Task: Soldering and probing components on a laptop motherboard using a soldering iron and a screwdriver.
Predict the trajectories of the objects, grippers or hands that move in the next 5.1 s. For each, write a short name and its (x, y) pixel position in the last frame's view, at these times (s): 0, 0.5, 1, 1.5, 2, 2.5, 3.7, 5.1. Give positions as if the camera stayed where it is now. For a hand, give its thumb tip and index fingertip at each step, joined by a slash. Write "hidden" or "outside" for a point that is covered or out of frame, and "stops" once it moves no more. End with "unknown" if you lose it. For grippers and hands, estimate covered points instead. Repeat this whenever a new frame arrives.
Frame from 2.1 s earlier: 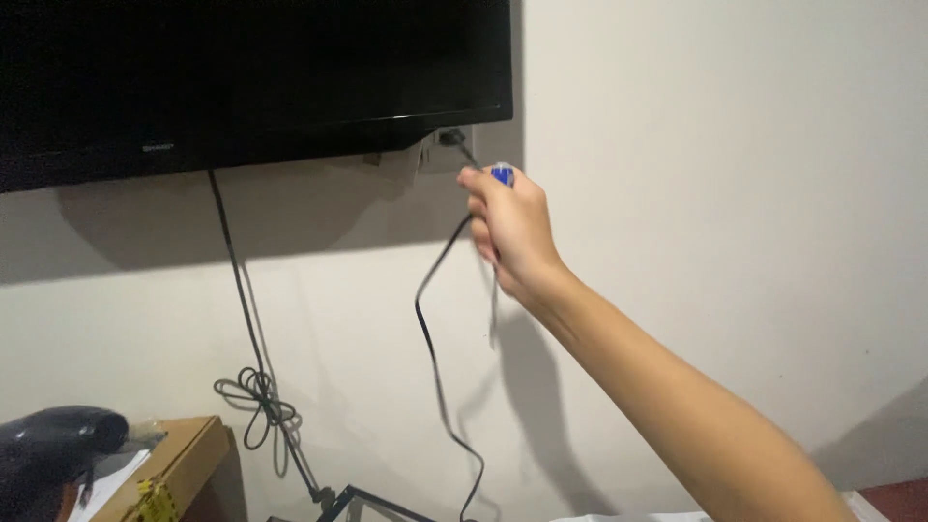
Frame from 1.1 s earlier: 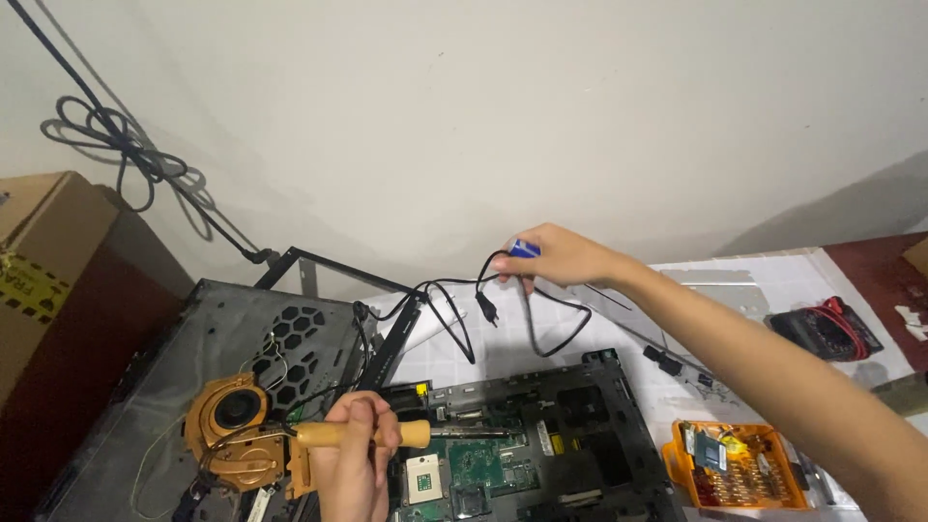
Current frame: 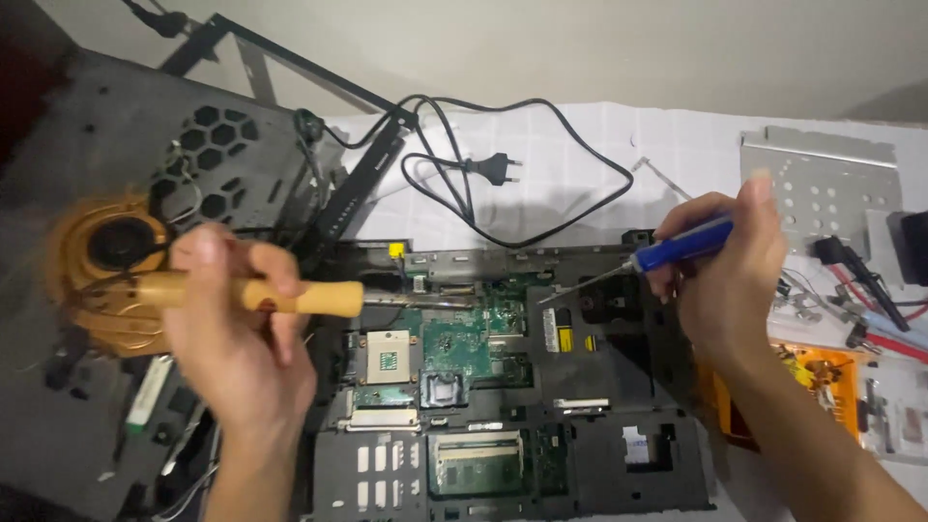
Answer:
wooden-handled soldering iron: (307, 297) (334, 321) (355, 318) stops
blue-handled screwdriver: (645, 258) (642, 289) (614, 311) (609, 320) (609, 320) (607, 321) (605, 325) (605, 330)
left hand: (206, 242)/(240, 257) (262, 255)/(268, 235) (305, 251)/(304, 235) stops
right hand: (755, 182)/(673, 230) (657, 230)/(650, 270) (614, 258)/(603, 300) (602, 276)/(589, 307) (608, 269)/(595, 310) (608, 270)/(595, 310) (603, 276)/(591, 312) (603, 287)/(588, 318)

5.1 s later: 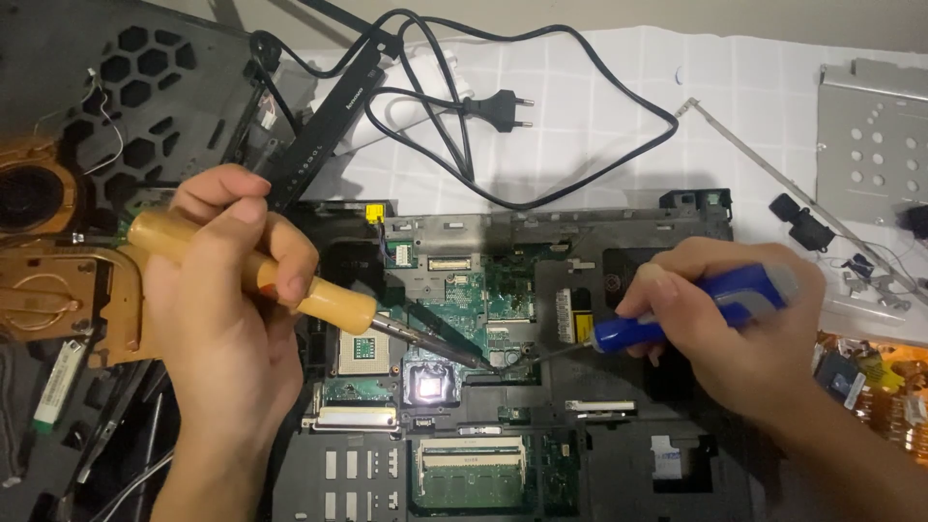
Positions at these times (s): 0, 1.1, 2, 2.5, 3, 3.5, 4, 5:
left hand: (250, 212)/(254, 198) (253, 209)/(260, 196) (258, 185)/(260, 179) (246, 173)/(252, 198) (224, 171)/(238, 203) (217, 173)/(234, 206) (223, 174)/(237, 205) (211, 172)/(230, 204)
right hand: (647, 269)/(623, 308) (667, 257)/(634, 300) (664, 255)/(633, 298) (661, 256)/(631, 299) (656, 261)/(626, 302) (654, 263)/(626, 305) (647, 275)/(620, 317) (650, 279)/(621, 321)

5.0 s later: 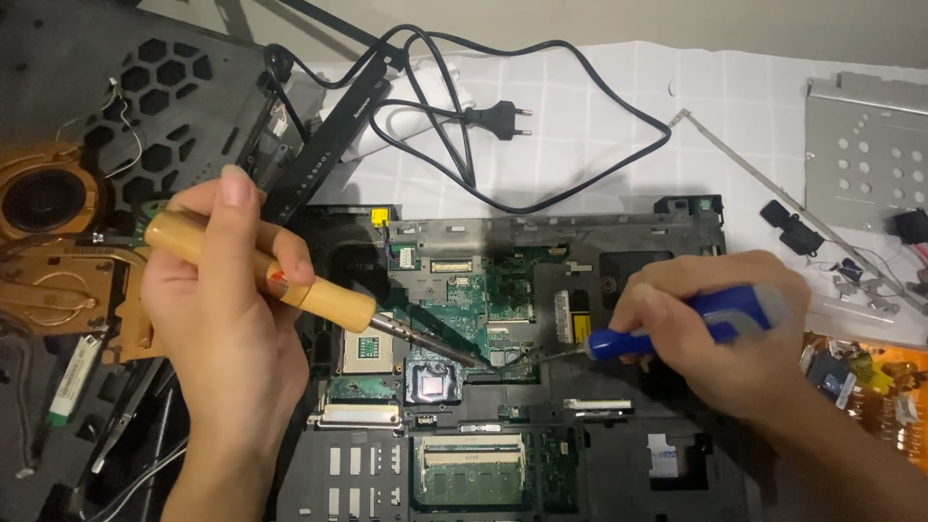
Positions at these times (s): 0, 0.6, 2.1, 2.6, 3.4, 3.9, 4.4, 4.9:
wooden-handled soldering iron: (325, 302) (310, 305) (283, 321) (284, 324) (323, 338) (359, 241) (338, 261) (313, 320)
blue-handled screwdriver: (641, 338) (674, 318) (723, 356) (677, 365) (895, 468) outside (902, 310) (780, 303)
left hand: (233, 180)/(248, 209) (205, 187)/(220, 221) (123, 198)/(172, 223) (128, 201)/(174, 227) (268, 255)/(264, 265) (253, 256)/(306, 259) (191, 249)/(251, 277) (185, 206)/(226, 259)
right hand: (643, 282)/(617, 323) (681, 261)/(660, 308) (747, 298)/(732, 344) (702, 310)/(660, 342) (824, 412)/(757, 424) outside (854, 321)/(856, 258) outside/(893, 225)

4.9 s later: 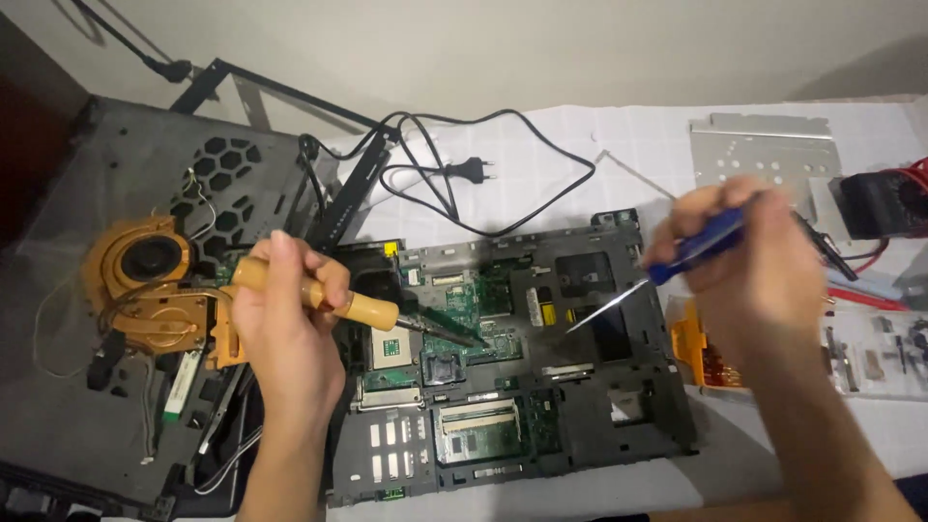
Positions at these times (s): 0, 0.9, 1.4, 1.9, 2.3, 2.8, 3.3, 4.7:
wooden-handled soldering iron: (362, 309) (369, 307) (370, 305) (368, 305) (355, 295) (364, 289) (362, 291) (350, 306)
blue-handled screwdriver: (670, 265) (608, 285) (604, 285) (606, 284) (609, 267) (613, 261) stops
left hand: (280, 238)/(304, 272) (295, 235)/(309, 271) (295, 231)/(310, 267) (292, 235)/(307, 269) (258, 242)/(291, 270) (276, 243)/(309, 270) (277, 241)/(307, 271) (266, 232)/(287, 264)
right hand: (770, 188)/(719, 207) (645, 247)/(634, 255) (639, 247)/(630, 254) (643, 248)/(634, 255) (645, 260)/(658, 235) (653, 251)/(667, 230) (655, 248)/(668, 227) (655, 242)/(665, 223)

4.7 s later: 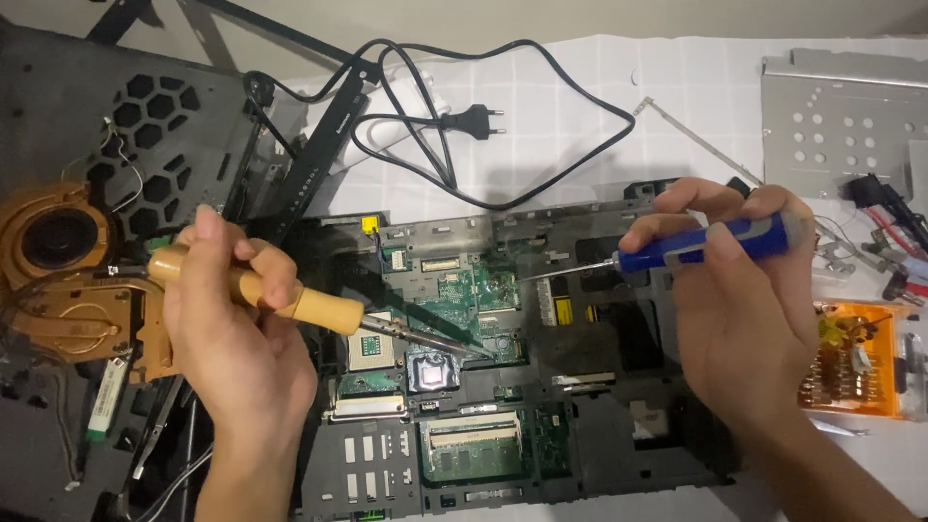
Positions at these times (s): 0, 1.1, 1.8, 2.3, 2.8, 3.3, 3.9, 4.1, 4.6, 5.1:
left hand: (203, 218)/(235, 258) (235, 213)/(262, 256) (230, 216)/(239, 260) (219, 214)/(245, 258) (221, 213)/(244, 256) (214, 221)/(234, 265) (217, 231)/(244, 269) (215, 238)/(241, 276) (220, 233)/(243, 271) (215, 229)/(240, 268)

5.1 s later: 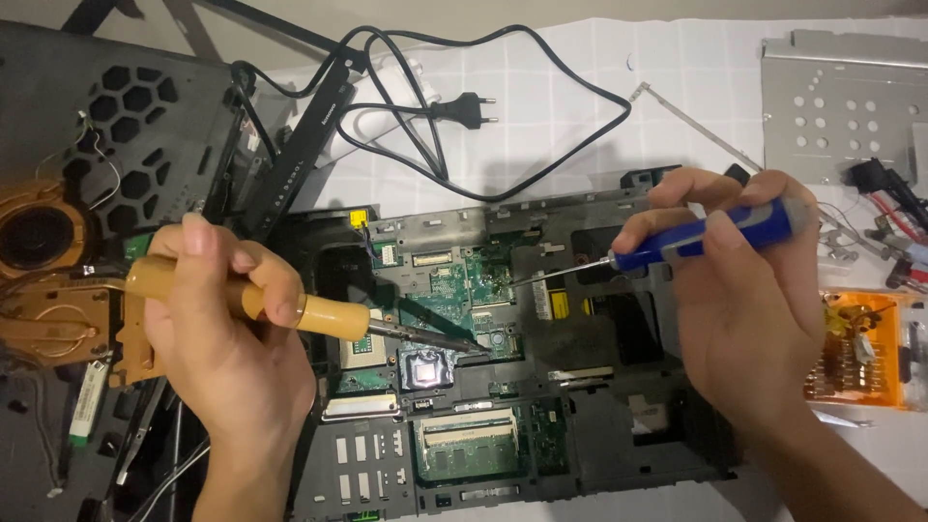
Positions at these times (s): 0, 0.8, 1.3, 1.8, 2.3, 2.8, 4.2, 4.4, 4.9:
wooden-handled soldering iron: (316, 315) (304, 285) (313, 284) (313, 285) (299, 308) (314, 317) (304, 320) (306, 319) (285, 316)
blue-handled screwdriver: (652, 252) (651, 251) (652, 253) (651, 254) (650, 256) (647, 260) (648, 262) (637, 272) (617, 296)
left hand: (194, 230)/(223, 270) (170, 229)/(214, 263) (194, 226)/(227, 264) (193, 224)/(224, 262) (177, 224)/(204, 270) (210, 227)/(226, 269) (197, 235)/(217, 279) (193, 233)/(214, 275) (149, 229)/(178, 280)
right hand: (714, 229)/(732, 204) (708, 226)/(728, 208) (710, 226)/(728, 213) (711, 228)/(730, 209) (709, 231)/(730, 213) (709, 234)/(729, 214) (705, 234)/(716, 220) (691, 244)/(699, 223) (646, 281)/(659, 259)

